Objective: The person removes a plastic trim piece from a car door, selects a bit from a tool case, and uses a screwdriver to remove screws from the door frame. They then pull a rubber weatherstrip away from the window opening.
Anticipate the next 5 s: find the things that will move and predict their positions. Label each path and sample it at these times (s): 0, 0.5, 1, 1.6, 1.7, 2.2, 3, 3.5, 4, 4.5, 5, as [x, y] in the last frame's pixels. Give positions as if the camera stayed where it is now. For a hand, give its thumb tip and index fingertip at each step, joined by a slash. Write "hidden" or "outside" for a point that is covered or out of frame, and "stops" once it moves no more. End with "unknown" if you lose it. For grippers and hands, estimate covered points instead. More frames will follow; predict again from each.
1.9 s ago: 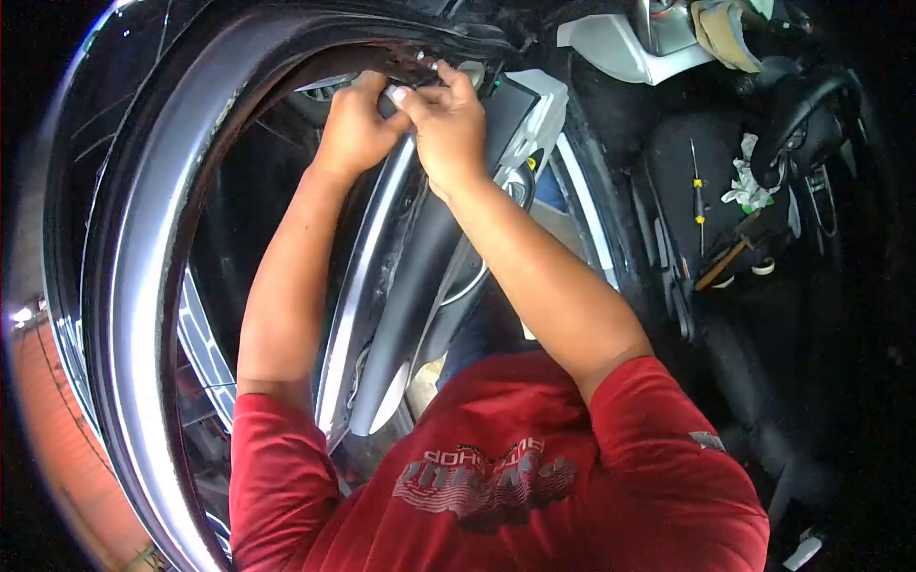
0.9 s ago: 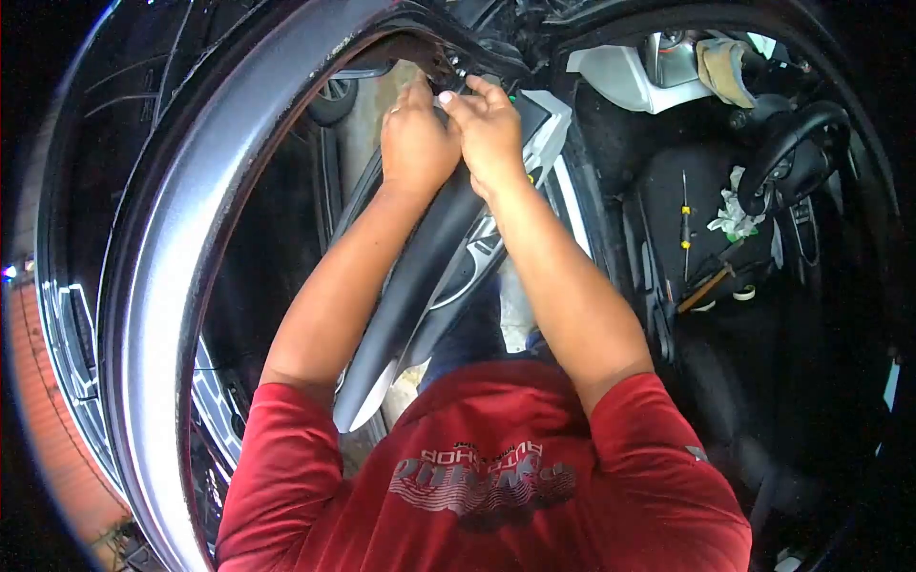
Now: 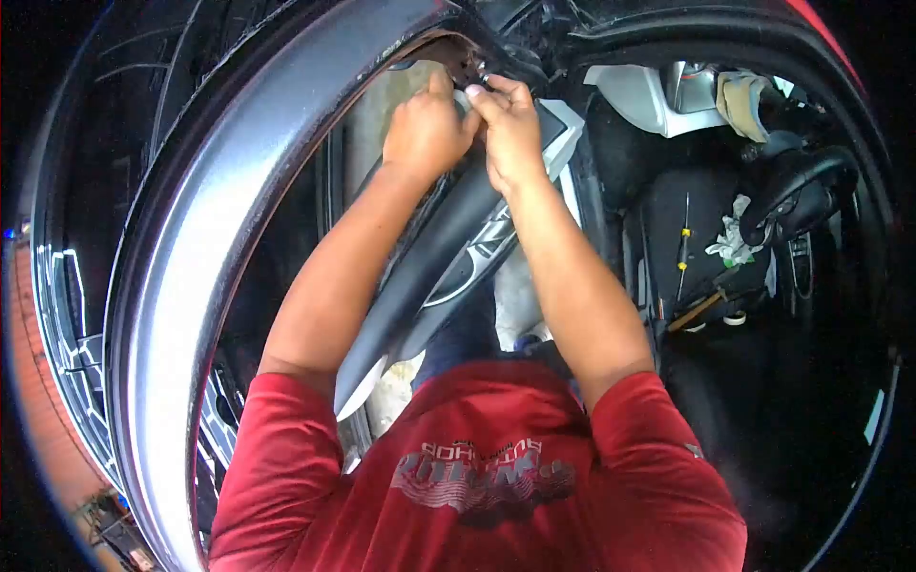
stubby black and silver bit driver: [464, 99] [462, 96] [488, 237] [551, 374] [556, 379] [577, 399] [593, 429] [592, 418] [585, 417] [604, 416] [564, 362]
small metal screwdriver bit: hidden hidden hidden hidden hidden [643, 408] [626, 436] [615, 428] [610, 429] [640, 414] hidden
left hand: [476, 111]/[440, 92] [472, 111]/[437, 85] [509, 248]/[495, 209] [568, 371]/[567, 368] [571, 377]/[570, 375] [593, 414]/[602, 396] [606, 448]/[619, 432] [605, 425]/[606, 419] [596, 428]/[594, 425] [604, 429]/[616, 410] [556, 376]/[569, 327]
right hand: [468, 92]/[486, 81] [481, 84]/[486, 78] [504, 205]/[499, 204] [580, 372]/[574, 368] [594, 381]/[588, 378] [659, 409]/[659, 400] [639, 441]/[639, 435] [628, 433]/[626, 430] [626, 434]/[623, 434] [629, 425]/[629, 411] [571, 350]/[581, 301]

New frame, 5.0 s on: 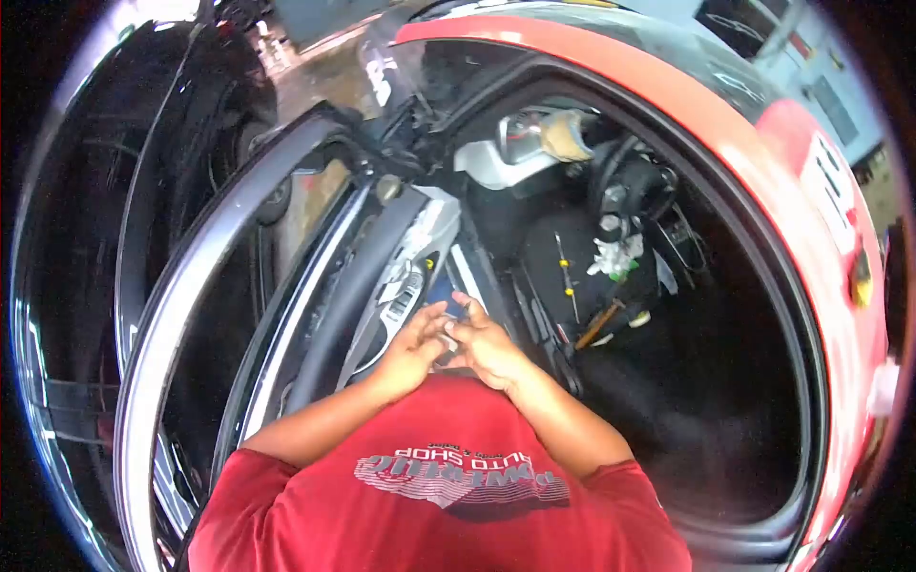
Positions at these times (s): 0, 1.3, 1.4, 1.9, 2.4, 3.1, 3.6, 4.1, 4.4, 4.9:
yellow and black flathead screwdriver: [860, 276] [860, 276] [860, 276] [860, 276] [860, 276] [860, 276] [860, 276] [857, 275] [715, 267] [476, 267]
stubby black and silver bit driver: [448, 339] [430, 173] [450, 177] [523, 253] [530, 337] hidden hidden hidden hidden hidden
left hand: [443, 346]/[445, 314] [377, 219]/[364, 207] [392, 242]/[371, 217] [383, 269]/[363, 226] [377, 301]/[365, 255] [368, 412]/[368, 381] [413, 415]/[419, 386] [436, 410]/[447, 381] [409, 392]/[414, 361] [343, 235]/[322, 203]
right hand: [446, 322]/[452, 298] [430, 176]/[426, 167] [449, 180]/[446, 170] [517, 250]/[517, 247] [523, 325]/[528, 321] [504, 404]/[506, 405] [566, 364]/[580, 341] unknown

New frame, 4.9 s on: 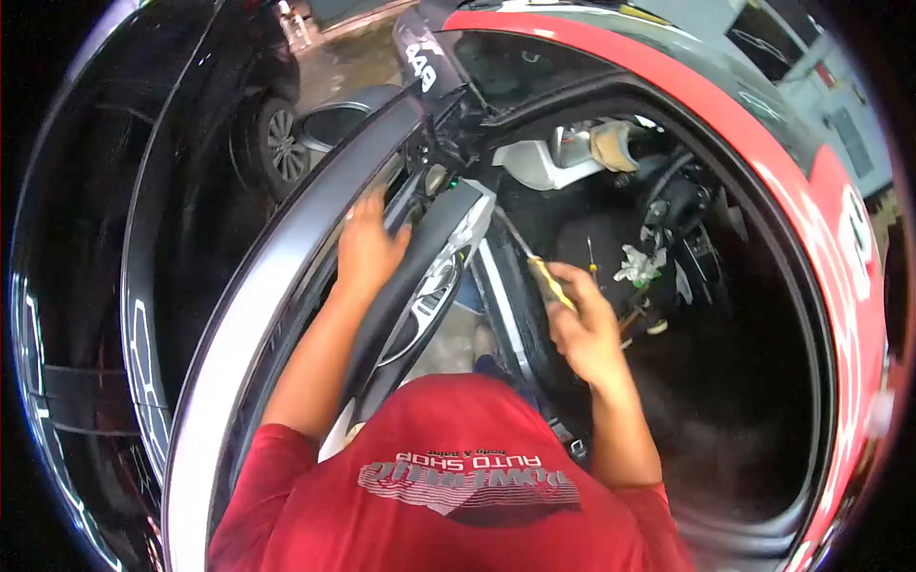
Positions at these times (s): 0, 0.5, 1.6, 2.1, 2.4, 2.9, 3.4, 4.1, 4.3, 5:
yellow and black flathead screwdriver: [541, 272] [476, 173] [466, 156] [448, 142] [447, 137] [473, 164] [486, 170] [458, 140] [454, 135] [452, 128]
left hand: [404, 226]/[384, 189] [426, 167]/[409, 154] [432, 156]/[415, 144] [425, 166]/[409, 149] [432, 160]/[416, 143] [431, 161]/[422, 148] [423, 157]/[411, 144] [429, 159]/[415, 147] [430, 159]/[415, 148] [443, 157]/[419, 152]
right hand: [562, 307]/[562, 270] [505, 142]/[498, 141] [469, 104]/[466, 119] [441, 95]/[449, 105] [438, 90]/[447, 101] [473, 117]/[471, 127] [475, 121]/[471, 129] [450, 91]/[453, 105] [444, 90]/[455, 105] [450, 96]/[459, 107]

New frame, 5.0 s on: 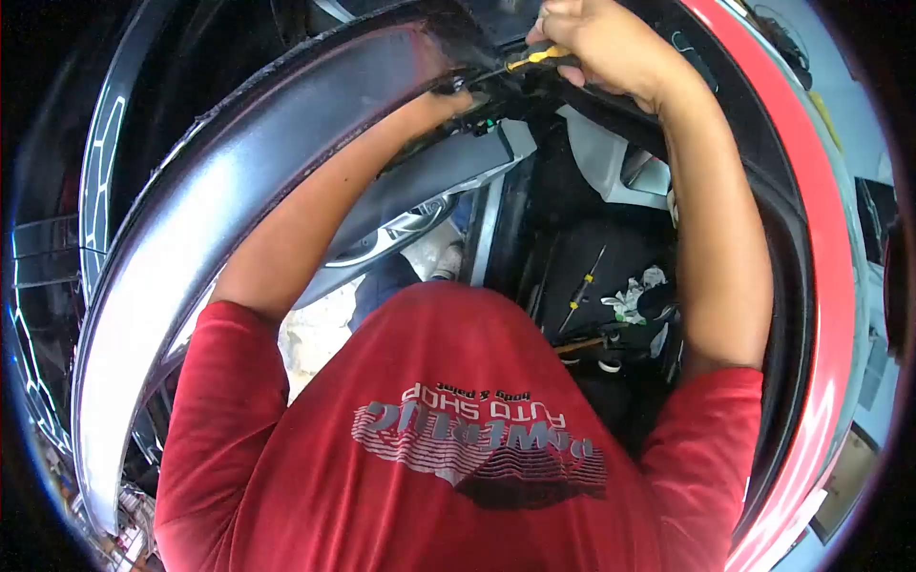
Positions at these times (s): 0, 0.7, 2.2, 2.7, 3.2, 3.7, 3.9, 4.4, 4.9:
yellow and black flathead screwdriver: [530, 57] [522, 92] [571, 101] [553, 97] [535, 64] [529, 59] [525, 56] [541, 88] [551, 110]
left hand: [482, 105]/[458, 76] [482, 103]/[459, 76] [475, 105]/[455, 71] [470, 84]/[458, 66] [473, 85]/[459, 68] [472, 78]/[456, 56] [468, 80]/[455, 55] [461, 88]/[445, 58] [453, 92]/[445, 65]
right hand: [540, 35]/[543, 59] [537, 85]/[537, 86] [572, 114]/[590, 102] [553, 109]/[580, 97] [549, 72]/[571, 54] [544, 68]/[586, 60] [545, 72]/[589, 60] [508, 77]/[525, 65] [559, 123]/[581, 120]

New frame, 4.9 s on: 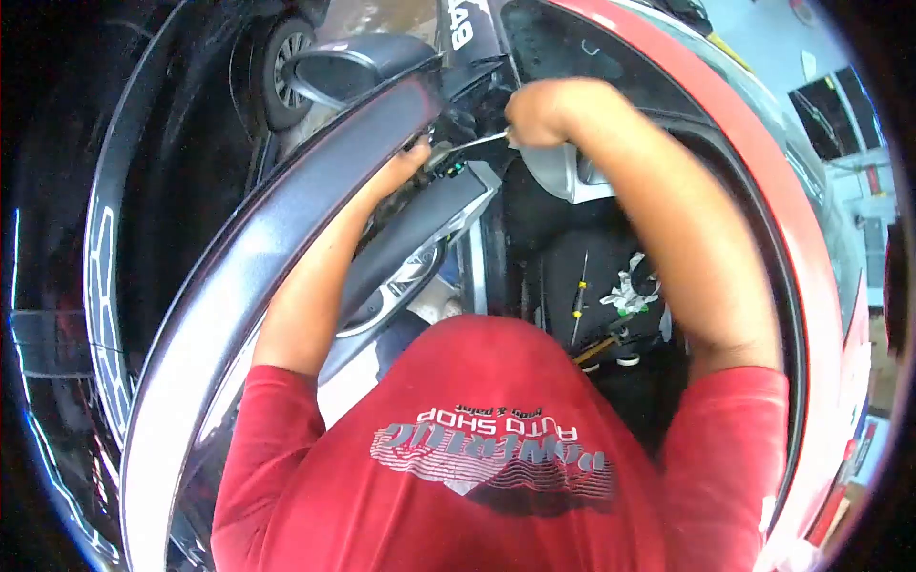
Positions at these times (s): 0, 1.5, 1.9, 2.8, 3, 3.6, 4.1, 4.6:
yellow and black flathead screwdriver: [504, 136] [389, 198] [392, 206] [395, 200] [394, 196] [398, 206] [400, 209] [398, 193]
left hand: [426, 142]/[413, 122] [435, 149]/[428, 134] [437, 143]/[427, 130] [437, 143]/[425, 125] [433, 142]/[425, 124] [441, 142]/[433, 124] [418, 145]/[418, 131] [426, 136]/[428, 123]
right hand: [513, 143]/[529, 136] [375, 194]/[416, 164] [385, 199]/[409, 162] [382, 198]/[411, 167] [382, 193]/[408, 164] [391, 199]/[414, 161] [397, 199]/[416, 161] [385, 192]/[404, 163]

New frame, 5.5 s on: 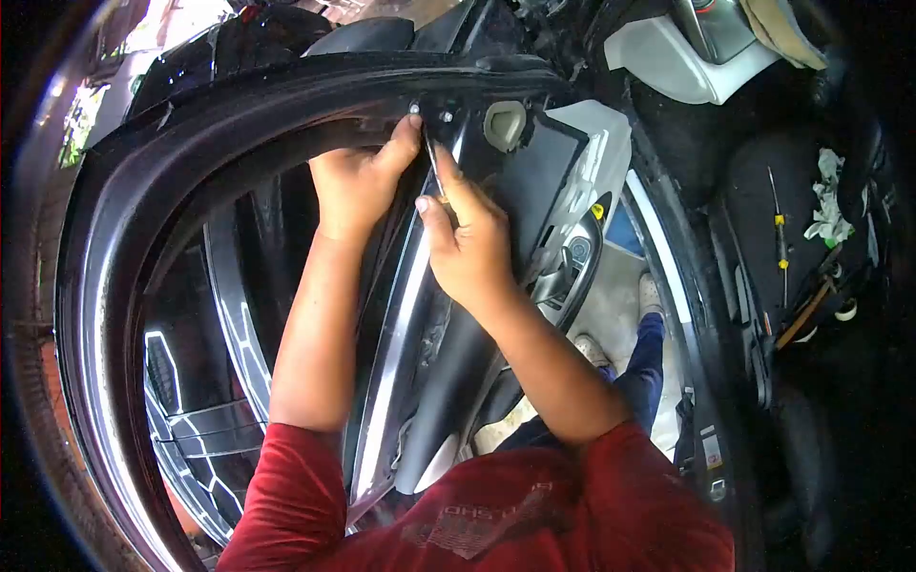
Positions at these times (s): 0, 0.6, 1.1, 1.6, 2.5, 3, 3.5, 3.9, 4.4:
yellow and black flathead screwdriver: [445, 203] [497, 237] [779, 300] hidden hidden [778, 437] outside outside [659, 570]
black triangular plastic trim piece: hidden hidden hidden hidden hidden [482, 453] [442, 489] [412, 480] [442, 429]
left hand: [413, 121]/[397, 106] [416, 106]/[399, 97] [422, 109]/[402, 102] [422, 98]/[419, 116] [477, 312]/[472, 278] [427, 486]/[400, 455] [429, 475]/[310, 430] [423, 511]/[264, 383] [409, 466]/[268, 331]
right hand: [425, 199]/[437, 152] [474, 238]/[478, 198] [765, 297]/[770, 293] [785, 305]/[794, 313] [725, 322]/[721, 304] [643, 492]/[601, 356] [539, 543]/[508, 457] [547, 546]/[530, 456] [538, 515]/[536, 425]

